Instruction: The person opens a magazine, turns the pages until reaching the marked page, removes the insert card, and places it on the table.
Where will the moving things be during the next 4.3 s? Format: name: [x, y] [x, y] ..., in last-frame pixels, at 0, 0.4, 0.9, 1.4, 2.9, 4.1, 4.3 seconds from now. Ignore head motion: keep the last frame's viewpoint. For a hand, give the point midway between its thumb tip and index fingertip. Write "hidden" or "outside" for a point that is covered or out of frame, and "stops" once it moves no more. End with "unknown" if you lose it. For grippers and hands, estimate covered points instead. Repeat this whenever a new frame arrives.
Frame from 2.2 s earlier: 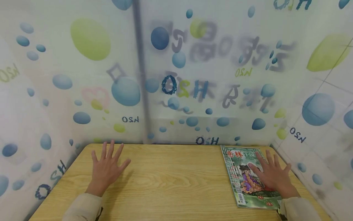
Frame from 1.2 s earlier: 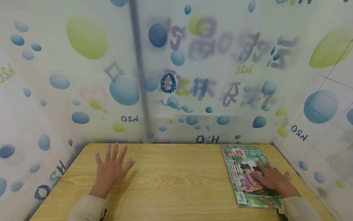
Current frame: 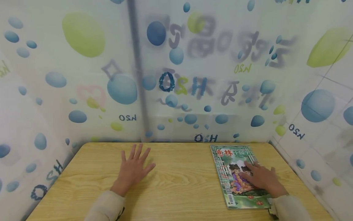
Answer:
illustrated magazine with green cover: [238, 176] [236, 176] [231, 176] [226, 176] [206, 178] [187, 178] [185, 178]
left hand: [149, 157] [157, 158] [167, 160] unknown
right hand: [240, 168] [237, 168] [233, 169] [228, 170] [208, 170] [203, 194] [204, 197]

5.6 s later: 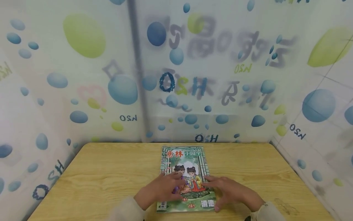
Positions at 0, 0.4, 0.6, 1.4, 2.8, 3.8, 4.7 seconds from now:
illustrated magazine with green cover: [185, 177] [185, 177] [185, 177] [185, 177] [185, 176] [175, 175] [168, 177]
left hand: [182, 193] [190, 199] [190, 200] [189, 199] [178, 187] [162, 183] [164, 187]

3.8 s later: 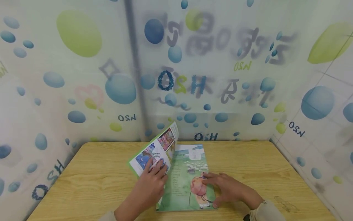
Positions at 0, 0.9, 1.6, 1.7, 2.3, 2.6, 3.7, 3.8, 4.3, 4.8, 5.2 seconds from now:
illustrated magazine with green cover: [174, 174] [168, 176] stops
left hand: [162, 182] [163, 186] [162, 188] [162, 188] [167, 190] [170, 196] [177, 192] [176, 191] [169, 190] [166, 191] [163, 191]
right hand: [203, 194] [202, 195] [203, 193] [203, 193] [201, 192] [200, 187] [205, 166] [205, 169] [202, 191] [204, 194] [204, 194]

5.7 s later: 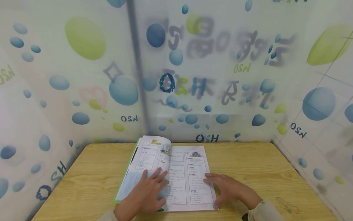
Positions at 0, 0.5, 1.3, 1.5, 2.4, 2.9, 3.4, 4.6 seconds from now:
left hand: [164, 189] [163, 187] [168, 191] [169, 193] [168, 194] [174, 188] [179, 196] [167, 193]
right hand: [205, 194] [205, 194] [203, 192] [202, 191] [201, 188] [202, 180] [203, 168] [202, 196]

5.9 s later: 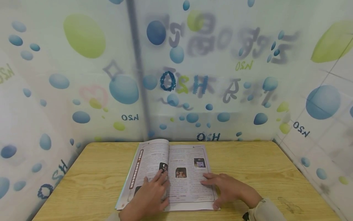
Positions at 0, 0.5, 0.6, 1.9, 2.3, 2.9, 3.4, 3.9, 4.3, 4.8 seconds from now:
left hand: [166, 191] [166, 190] [168, 189] [172, 188] [182, 191] [179, 193] [172, 192] [170, 195] [165, 192] [164, 192]

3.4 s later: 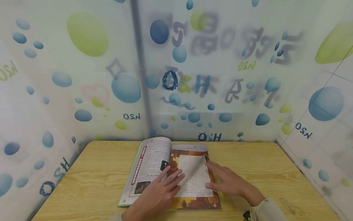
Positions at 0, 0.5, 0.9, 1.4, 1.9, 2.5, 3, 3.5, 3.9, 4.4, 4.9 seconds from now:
left hand: [173, 191] [171, 194] [166, 191] [165, 191] [164, 190] [168, 192] [169, 197] [169, 195] [174, 189] [181, 193] [178, 190]
right hand: [202, 174] [205, 193] [205, 193] [205, 193] [205, 193] [204, 192] [202, 188] [201, 187] [203, 183] [205, 169] [206, 165]

